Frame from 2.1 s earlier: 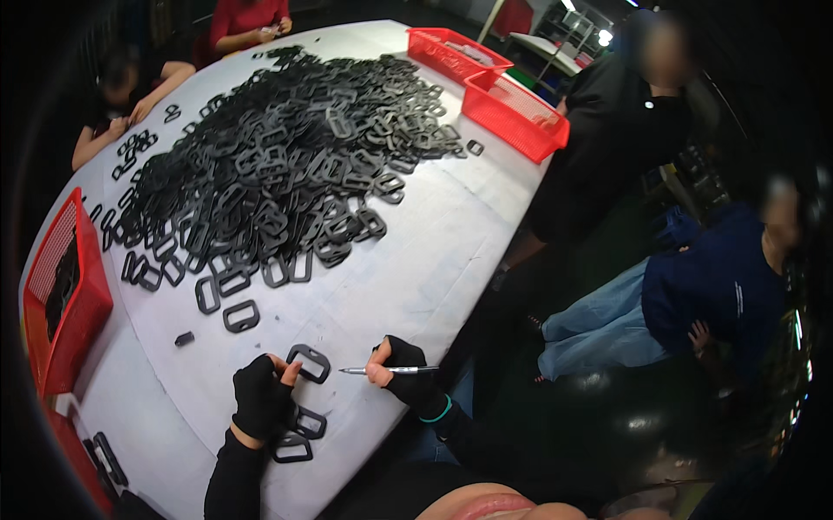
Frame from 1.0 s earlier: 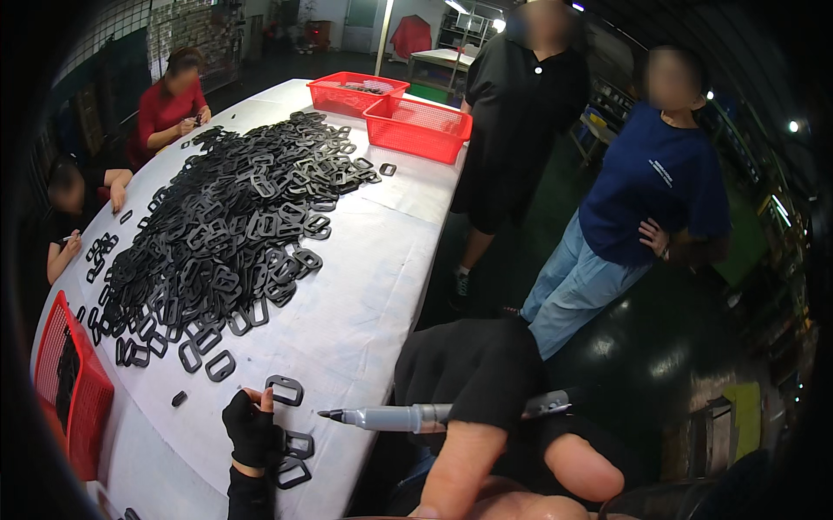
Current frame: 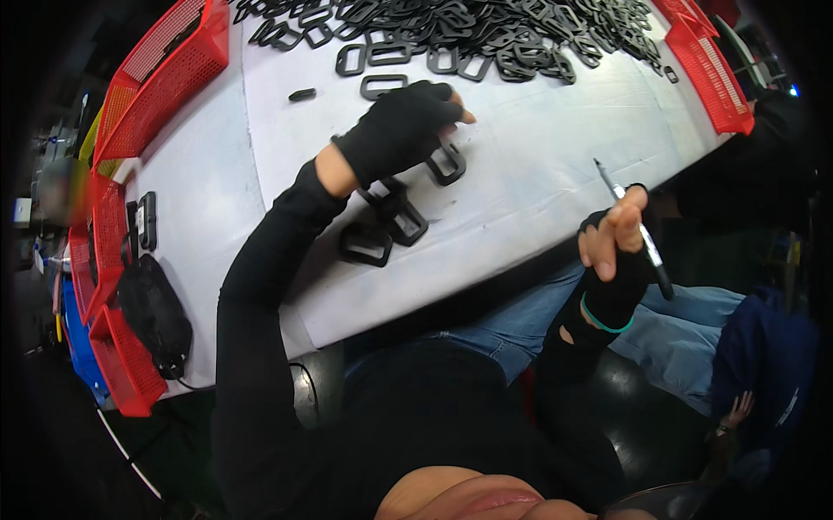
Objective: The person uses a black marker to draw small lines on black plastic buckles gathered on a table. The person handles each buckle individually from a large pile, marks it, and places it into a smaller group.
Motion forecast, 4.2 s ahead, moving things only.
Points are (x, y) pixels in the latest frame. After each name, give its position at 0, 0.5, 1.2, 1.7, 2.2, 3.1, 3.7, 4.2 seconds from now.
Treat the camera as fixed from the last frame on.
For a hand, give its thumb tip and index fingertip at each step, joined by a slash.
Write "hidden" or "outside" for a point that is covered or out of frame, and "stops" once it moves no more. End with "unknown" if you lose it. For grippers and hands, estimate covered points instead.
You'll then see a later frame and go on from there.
silver marker with black tip: (634, 226) (556, 181) (525, 211) (525, 211) (528, 220) (544, 210) (538, 199) (523, 204)
black plastic buckle: (445, 161) (459, 149) (467, 165) (466, 164) (480, 187) (408, 196) stops
black plastic buckle: (384, 87) (384, 87) (384, 87) (384, 87) (384, 87) (381, 90) (399, 130) (463, 151)
left hand: (444, 130)/(465, 122) (447, 153)/(447, 137) (458, 187)/(448, 177) (459, 186)/(448, 176) (453, 213)/(458, 201) (383, 113)/(383, 105) (399, 122)/(392, 113) (455, 160)/(446, 158)
right hand: (636, 212)/(614, 218) (586, 160)/(528, 151) (498, 182)/(511, 199) (499, 183)/(511, 197) (497, 190)/(508, 200) (531, 182)/(542, 202) (520, 175)/(529, 185) (503, 180)/(514, 193)

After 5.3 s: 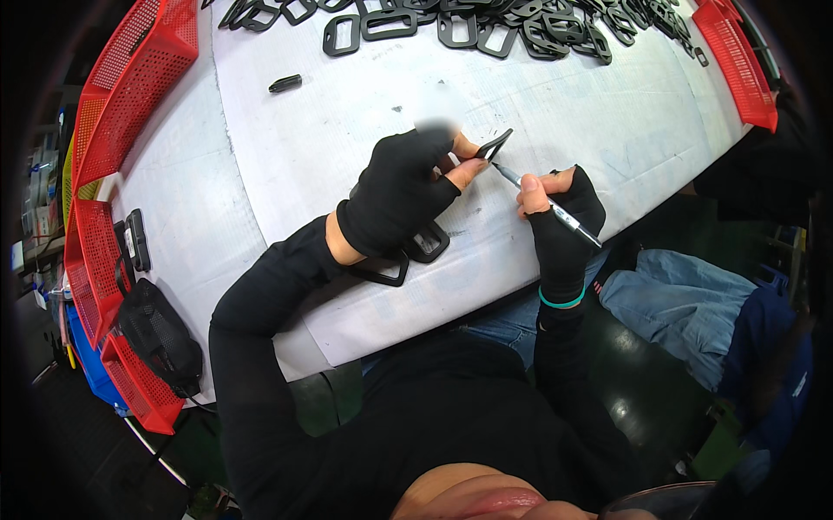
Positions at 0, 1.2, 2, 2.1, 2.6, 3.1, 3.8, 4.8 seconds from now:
silver marker with black tip: (547, 204) (550, 212) (561, 203) (563, 200) (549, 206) (546, 207) (546, 222) (565, 209)
black plastic buckle: (492, 147) (497, 160) (462, 145) (471, 132) (488, 150) (488, 151) (504, 182) (385, 164)
left hand: (478, 168)/(474, 157) (471, 189)/(475, 167) (456, 138)/(467, 115) (466, 135)/(458, 124) (475, 162)/(464, 154) (476, 168)/(467, 159) (470, 207)/(481, 190) (339, 35)/(321, 29)
right hand: (522, 179)/(535, 190) (525, 186)/(538, 195) (544, 174)/(555, 187) (548, 171)/(557, 185) (527, 179)/(538, 192) (521, 179)/(534, 191) (520, 190)/(532, 201) (553, 185)/(565, 200)

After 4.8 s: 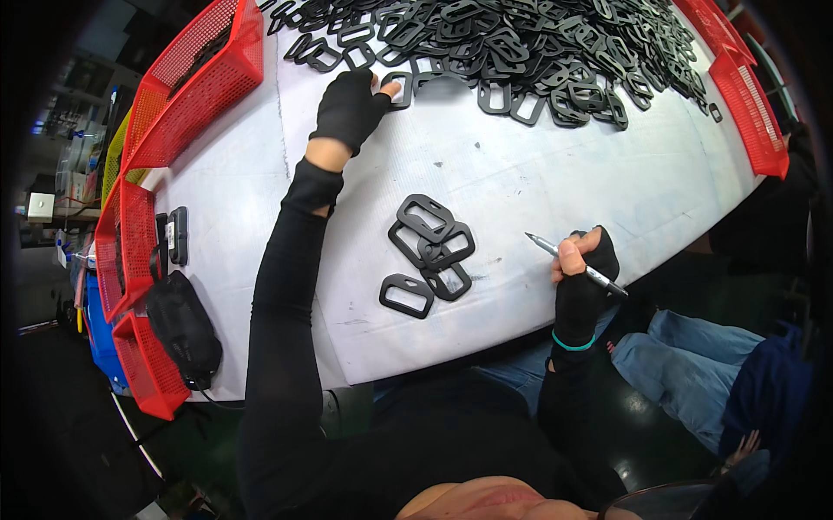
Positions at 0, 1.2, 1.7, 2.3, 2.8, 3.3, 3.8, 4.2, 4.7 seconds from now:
silver marker with black tip: (575, 264) (560, 264) (559, 264) (559, 271) (558, 277) (572, 269) (572, 266) (567, 267) (558, 268)
black plastic buckle: (396, 90) (513, 214) (515, 213) (521, 225) (521, 235) (496, 203) (491, 212) (509, 210) (510, 215)
left hand: (395, 88)/(378, 79) (500, 224)/(488, 212) (500, 226)/(489, 214) (501, 246)/(491, 233) (491, 259)/(498, 249) (492, 215)/(488, 177) (475, 207)/(496, 189) (499, 214)/(488, 205) (503, 225)/(491, 214)
right hand: (566, 242)/(576, 256) (540, 239)/(551, 251) (539, 240)/(550, 251) (538, 245)/(549, 254) (533, 246)/(545, 254) (553, 245)/(567, 256) (556, 243)/(568, 254) (549, 243)/(563, 252) (535, 245)/(547, 253)

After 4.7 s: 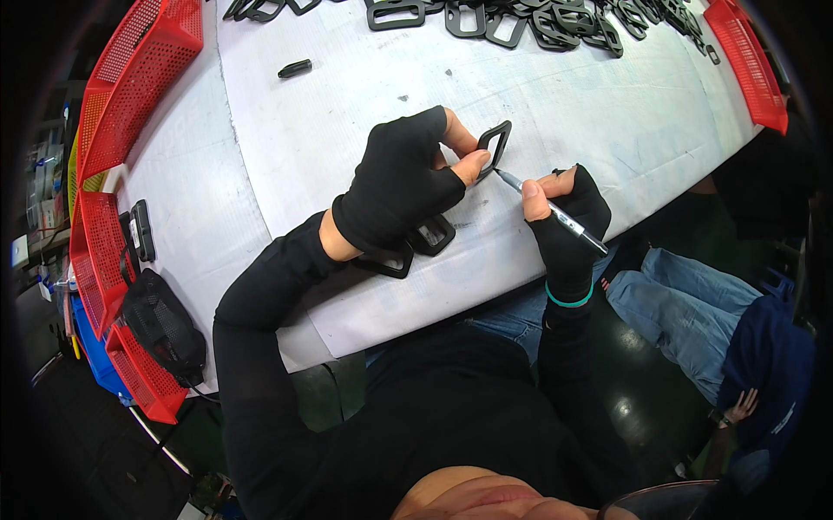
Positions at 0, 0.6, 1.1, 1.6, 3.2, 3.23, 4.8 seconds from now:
silver marker with black tip: (552, 211) (552, 213) (551, 231) (552, 229) (559, 206) stops
black plastic buckle: (491, 151) (493, 155) (505, 186) (507, 184) (353, 133) stops
black plastic buckle: (396, 16) (396, 16) (396, 16) (396, 16) (491, 145) (492, 146) (510, 162)
left hand: (483, 162)/(467, 151) (477, 179)/(464, 165) (473, 216)/(484, 201) (473, 217)/(485, 201) (482, 159)/(466, 156) (482, 160)/(466, 157) (478, 196)/(488, 177)

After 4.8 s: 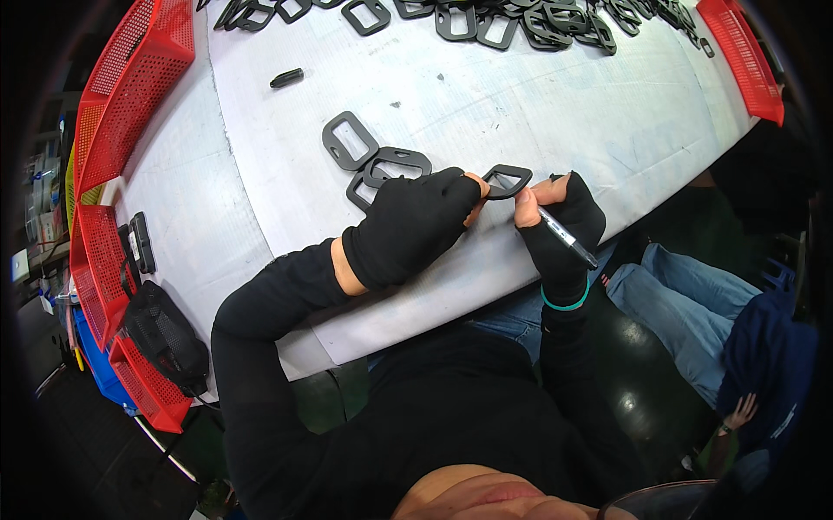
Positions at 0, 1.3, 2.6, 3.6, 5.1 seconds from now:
silver marker with black tip: (549, 222) (564, 222) (554, 208) (568, 210) (570, 201)
black plastic buckle: (502, 182) (480, 144) (478, 169) (488, 167) (492, 168)
left hand: (472, 211)/(481, 193) (465, 141)/(460, 128) (456, 167)/(452, 156) (484, 181)/(480, 157) (487, 172)/(485, 153)
right hand: (518, 190)/(534, 201) (551, 195)/(559, 212) (533, 186)/(538, 184) (553, 189)/(563, 191) (554, 180)/(557, 180)

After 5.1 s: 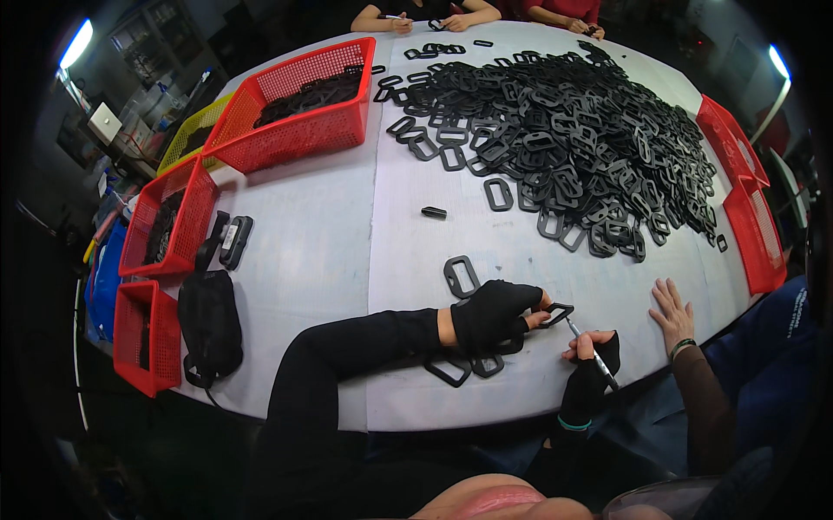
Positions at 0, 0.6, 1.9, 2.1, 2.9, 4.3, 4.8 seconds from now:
silver marker with black tip: (592, 352) (582, 351) (576, 348) (577, 348) (571, 366) (587, 360) (585, 356)
black plastic buckle: (554, 315) (539, 295) (547, 302) (548, 302) (552, 327) (534, 302) (551, 300)
left hand: (547, 320)/(547, 309) (541, 303)/(536, 296) (541, 310)/(532, 304) (541, 310)/(533, 304) (519, 345)/(539, 330) (522, 294)/(545, 290) (538, 302)/(534, 300)
right hand: (585, 336)/(586, 338) (581, 335)/(584, 339) (561, 327)/(567, 335) (561, 327)/(567, 335) (555, 339)/(565, 344) (576, 336)/(584, 346) (574, 334)/(581, 342)

